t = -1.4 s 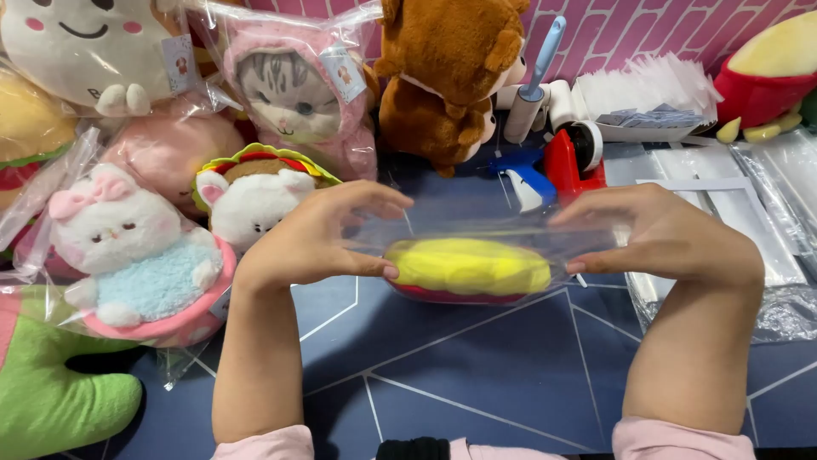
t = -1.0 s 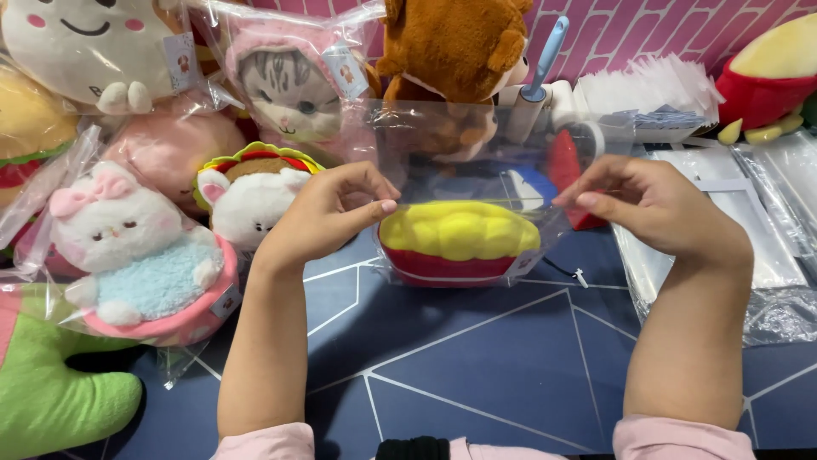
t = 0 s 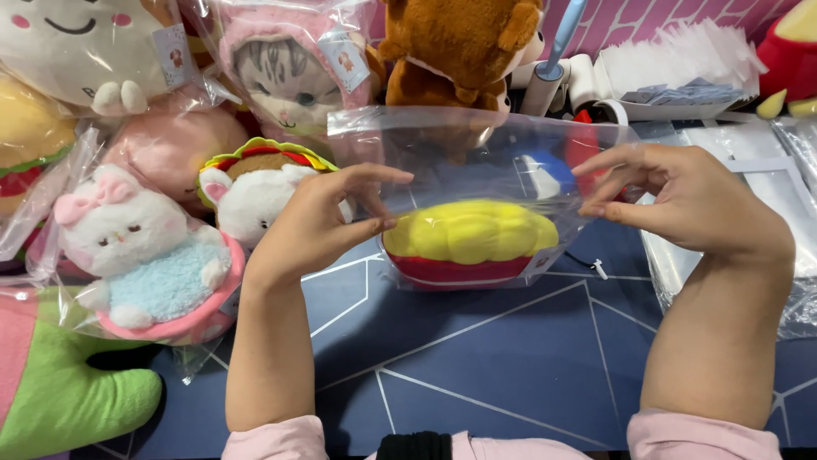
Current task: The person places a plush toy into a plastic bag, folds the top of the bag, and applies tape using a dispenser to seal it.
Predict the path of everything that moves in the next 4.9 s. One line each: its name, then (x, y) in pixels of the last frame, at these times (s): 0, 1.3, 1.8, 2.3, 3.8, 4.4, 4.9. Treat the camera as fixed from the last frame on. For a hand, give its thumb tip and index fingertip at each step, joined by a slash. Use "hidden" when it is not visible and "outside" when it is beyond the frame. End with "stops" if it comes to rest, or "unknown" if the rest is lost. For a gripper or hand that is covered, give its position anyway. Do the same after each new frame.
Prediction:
left hand: (396, 221)/(409, 181) (380, 244)/(396, 200) (364, 235)/(381, 187) (358, 228)/(373, 157) (345, 173)/(346, 166) (333, 169)/(326, 161) (320, 161)/(305, 159)
right hand: (598, 208)/(577, 175) (580, 219)/(566, 227) (588, 216)/(575, 229) (595, 216)/(580, 227) (638, 153)/(659, 129) (653, 140)/(674, 137) (657, 136)/(659, 147)

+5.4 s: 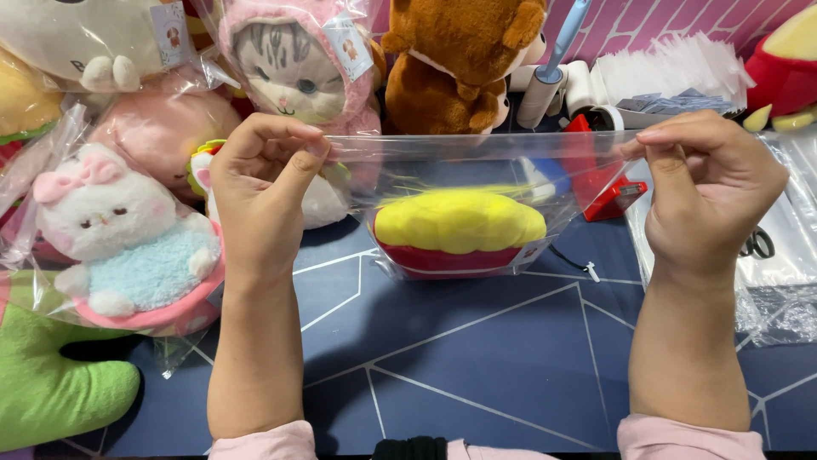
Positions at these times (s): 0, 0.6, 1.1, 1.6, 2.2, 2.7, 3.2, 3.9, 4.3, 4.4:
left hand: (318, 142)/(315, 139) (327, 141)/(313, 131) (328, 142)/(323, 137) (356, 166)/(342, 128) (361, 177)/(353, 178) (343, 149)/(341, 158) (334, 149)/(335, 137) (330, 147)/(322, 138) (326, 156)/(337, 157) (326, 159)/(345, 164)
right hand: (650, 123)/(643, 136) (653, 123)/(645, 135) (666, 157)/(651, 133) (626, 150)/(641, 140) (635, 149)/(645, 143) (635, 140)/(659, 124) (639, 140)/(650, 140) (646, 127)/(653, 129) (652, 142)/(649, 143) (653, 140)/(646, 143)

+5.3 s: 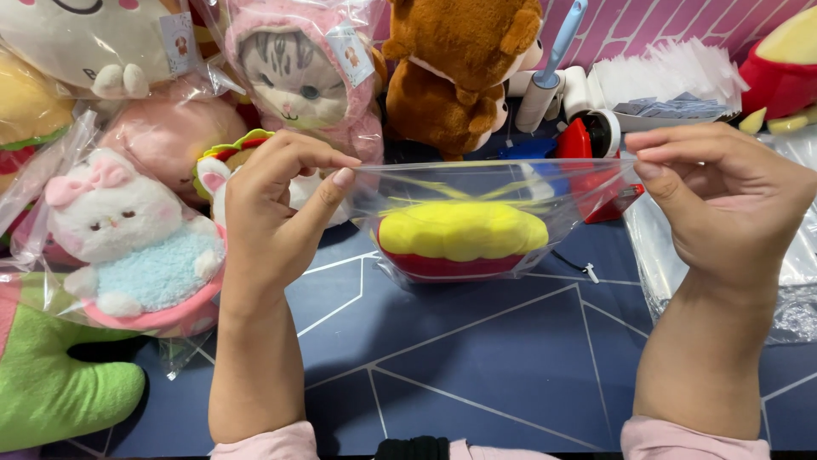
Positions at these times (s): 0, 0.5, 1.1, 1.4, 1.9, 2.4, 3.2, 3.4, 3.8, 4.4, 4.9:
left hand: (348, 166)/(354, 166) (339, 161)/(344, 147) (333, 164)/(347, 163) (323, 169)/(343, 159) (318, 177)/(350, 173) (358, 207)/(354, 182) (356, 175)/(361, 179) (356, 171)/(362, 178) (350, 168)/(359, 173) (331, 175)/(347, 172) (328, 171)/(356, 163)
right hand: (635, 152)/(647, 153) (634, 151)/(658, 137) (635, 152)/(631, 158) (638, 161)/(630, 158) (655, 173)/(621, 162) (605, 205)/(621, 162) (608, 173)/(605, 164) (609, 169)/(604, 164) (616, 161)/(615, 142) (629, 158)/(615, 160) (637, 159)/(604, 157)

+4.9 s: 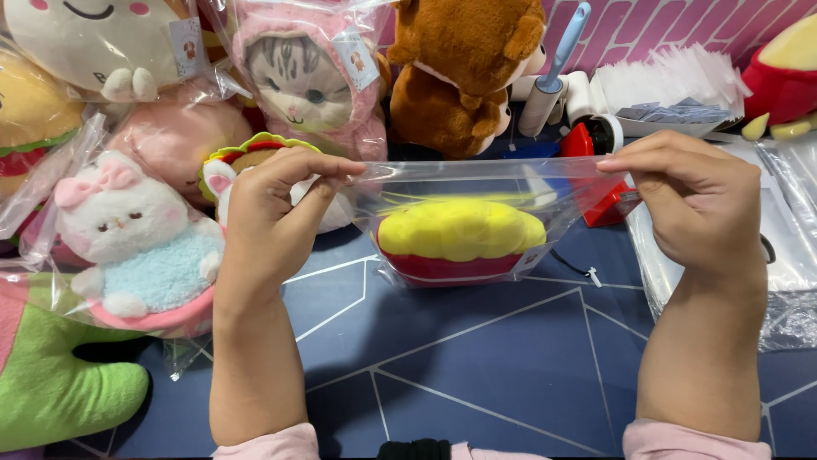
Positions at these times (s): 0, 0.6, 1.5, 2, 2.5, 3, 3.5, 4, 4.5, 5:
left hand: (332, 177)/(360, 169) (363, 206)/(370, 184) (353, 174)/(364, 156) (337, 182)/(361, 186) (342, 202)/(368, 192) (361, 195)/(376, 185) (368, 186)/(374, 185) (372, 187)/(378, 185) (368, 192)/(379, 189) (358, 182)/(380, 173)
right hand: (640, 166)/(607, 164) (585, 203)/(587, 173) (610, 184)/(598, 159) (625, 182)/(591, 181) (601, 191)/(574, 176) (583, 206)/(568, 182) (581, 198)/(568, 190) (587, 195)/(574, 192) (583, 196)/(575, 189) (589, 194)/(581, 165)

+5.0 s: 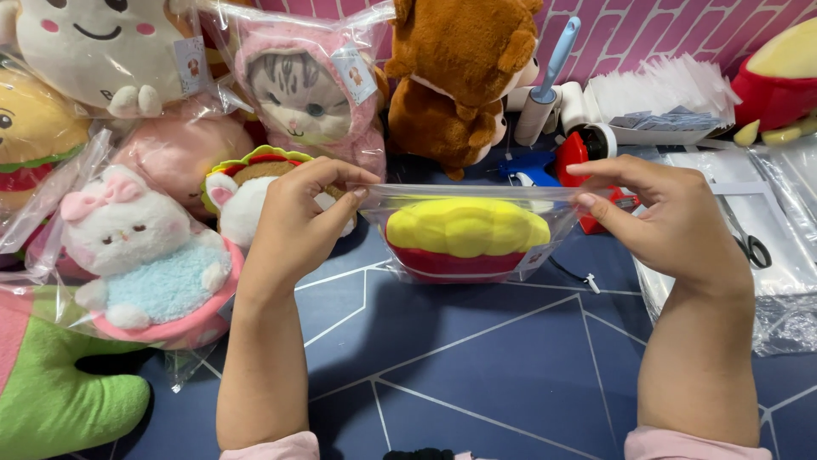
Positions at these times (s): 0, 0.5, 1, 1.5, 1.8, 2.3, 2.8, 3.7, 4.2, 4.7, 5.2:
left hand: (357, 192)/(378, 183) (363, 192)/(371, 183) (349, 197)/(372, 199) (355, 207)/(379, 207) (368, 221)/(383, 210) (383, 212)/(383, 210) (372, 184)/(377, 185) (395, 299)/(389, 299) (420, 306)/(418, 317) (420, 306)/(421, 312) (443, 312)/(440, 319)
right hand: (582, 200)/(575, 173) (595, 203)/(586, 183) (616, 193)/(590, 194) (617, 199)/(558, 203) (567, 233)/(554, 206) (566, 218)/(554, 210) (563, 188)/(556, 182) (528, 299)/(537, 298) (514, 311)/(527, 315) (493, 315)/(489, 311) (488, 319)/(488, 320)

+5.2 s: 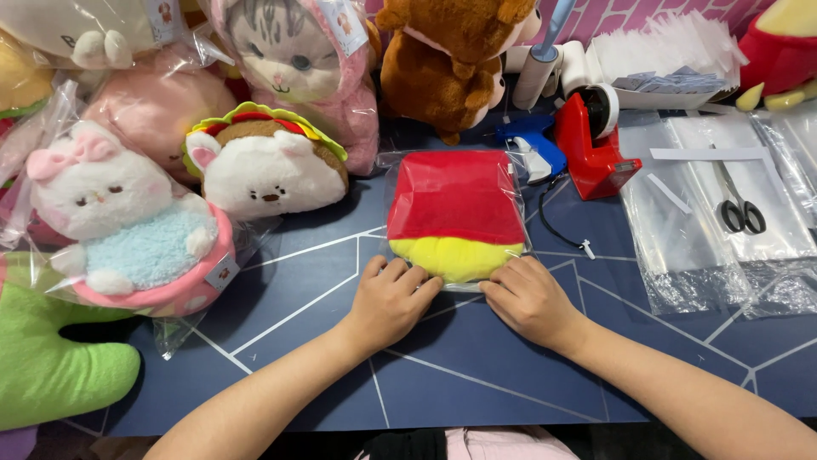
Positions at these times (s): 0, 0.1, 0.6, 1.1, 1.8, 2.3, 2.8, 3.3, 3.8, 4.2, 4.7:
red and yellow fries plush in a clear plastic bag: (456, 216) (456, 217) (453, 206) (451, 193) (444, 190) (436, 194) (437, 195) (454, 185) (454, 181) stops
left hand: (437, 277)/(434, 285) (439, 280)/(433, 288) (438, 265)/(430, 272) (440, 265)/(415, 265) (428, 264)/(400, 262) (406, 263)/(383, 262) (412, 265)/(388, 266) (398, 261)/(397, 256) (393, 257)/(398, 247) (384, 250)/(394, 242) (406, 255)/(406, 247)
right hand: (482, 285)/(483, 286) (480, 288)/(478, 287) (476, 274)/(477, 273) (490, 256)/(508, 253) (520, 246)/(529, 247) (542, 229)/(549, 235) (509, 266)/(511, 262) (531, 244)/(533, 244) (540, 234)/(541, 237) (541, 232)/(543, 238) (545, 228)/(547, 239)

